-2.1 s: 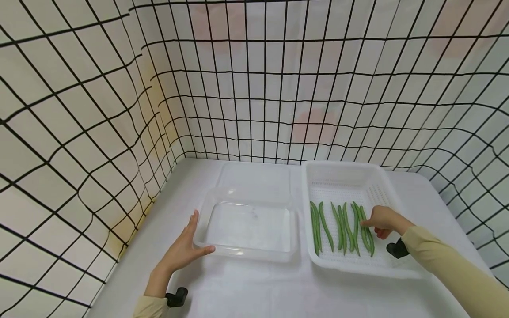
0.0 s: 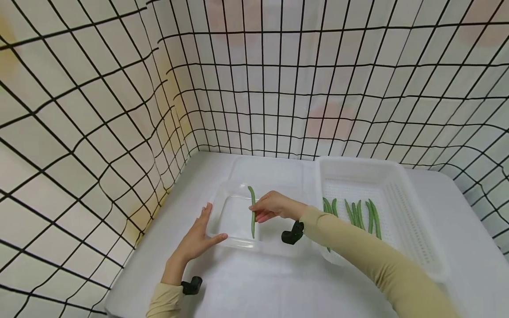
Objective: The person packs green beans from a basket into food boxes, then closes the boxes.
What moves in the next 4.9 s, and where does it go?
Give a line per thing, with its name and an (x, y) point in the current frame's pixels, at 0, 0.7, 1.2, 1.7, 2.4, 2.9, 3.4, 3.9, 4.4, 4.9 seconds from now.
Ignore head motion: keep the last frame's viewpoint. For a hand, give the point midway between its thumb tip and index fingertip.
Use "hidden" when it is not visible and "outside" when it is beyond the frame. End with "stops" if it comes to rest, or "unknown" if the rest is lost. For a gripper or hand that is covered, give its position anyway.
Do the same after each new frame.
green bean: (254, 212) (236, 214) (230, 215) stops
green bean: (376, 219) (376, 219) (376, 219) (376, 219) (376, 219) (375, 222) (370, 220) (353, 197) (289, 193) (251, 208)
right hand: (255, 211) (239, 215) (245, 209) (312, 187) (380, 218) (378, 225) (373, 222) (354, 202) (292, 195) (253, 208)

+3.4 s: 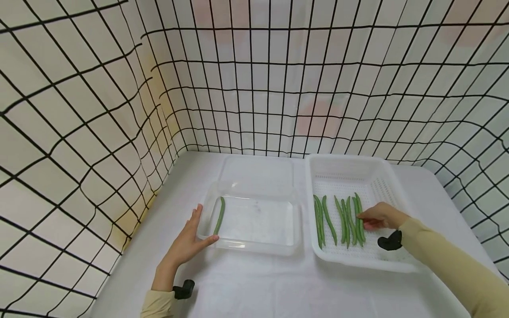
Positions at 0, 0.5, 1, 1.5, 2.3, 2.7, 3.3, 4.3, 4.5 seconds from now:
green bean: (360, 216) (343, 195) (281, 193) (242, 208) (231, 218) (237, 218) stops
right hand: (362, 218) (343, 198) (283, 193) (244, 208) (236, 217) (244, 208) (321, 181) (362, 220) (361, 221)

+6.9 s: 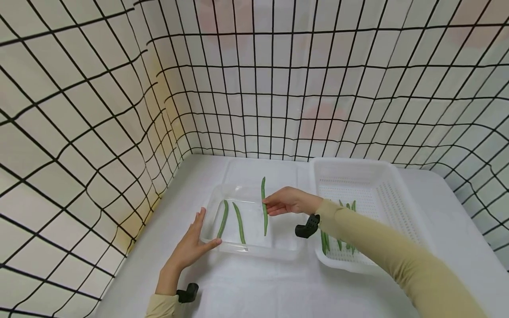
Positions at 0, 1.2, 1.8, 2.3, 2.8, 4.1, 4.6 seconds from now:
green bean: (265, 206) (253, 221) stops
green bean: (357, 225) (357, 225) (357, 225) (357, 225) (357, 225) (353, 223) (350, 210)
right hand: (267, 203) (254, 215) (288, 191) (342, 194) (362, 218) (353, 220) (350, 207)

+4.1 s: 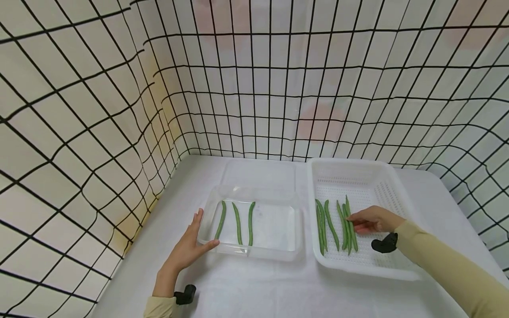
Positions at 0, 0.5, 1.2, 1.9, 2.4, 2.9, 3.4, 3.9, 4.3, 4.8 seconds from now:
green bean: (351, 223) (347, 210) (313, 199) (273, 208) (259, 215) (257, 219) (263, 225) stops
right hand: (350, 220) (347, 207) (314, 195) (275, 204) (261, 211) (258, 215) (262, 212) (291, 195) (334, 201) (354, 211)

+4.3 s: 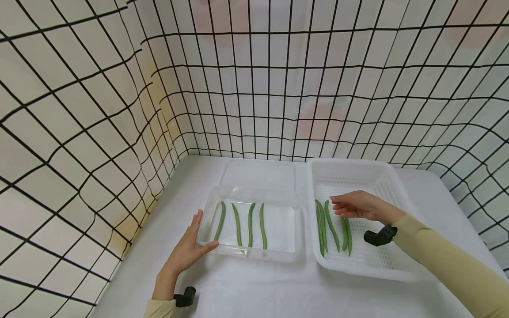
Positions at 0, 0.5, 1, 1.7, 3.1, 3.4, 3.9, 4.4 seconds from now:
green bean: (348, 231) (348, 231) (348, 228) (348, 224) (304, 209) (279, 212) (256, 220) (251, 224)
right hand: (334, 202) (354, 211) (348, 220) (347, 218) (303, 198) (279, 200) (257, 209) (252, 216)

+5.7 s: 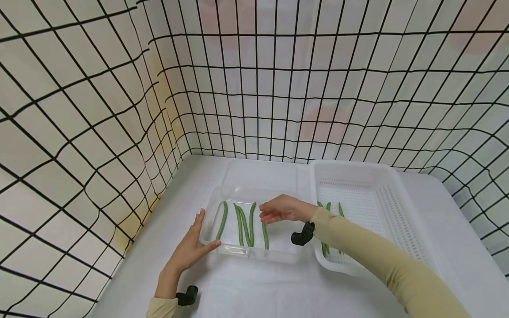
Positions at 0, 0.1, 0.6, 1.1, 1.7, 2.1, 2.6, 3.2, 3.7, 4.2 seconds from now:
green bean: (341, 212) (341, 212) (341, 212) (341, 212) (341, 212) (349, 222) (349, 220) (347, 210) (335, 195) (304, 194)
right hand: (264, 209) (267, 204) (310, 190) (344, 201) (352, 219) (345, 221) (345, 218) (345, 207) (332, 192) (302, 190)

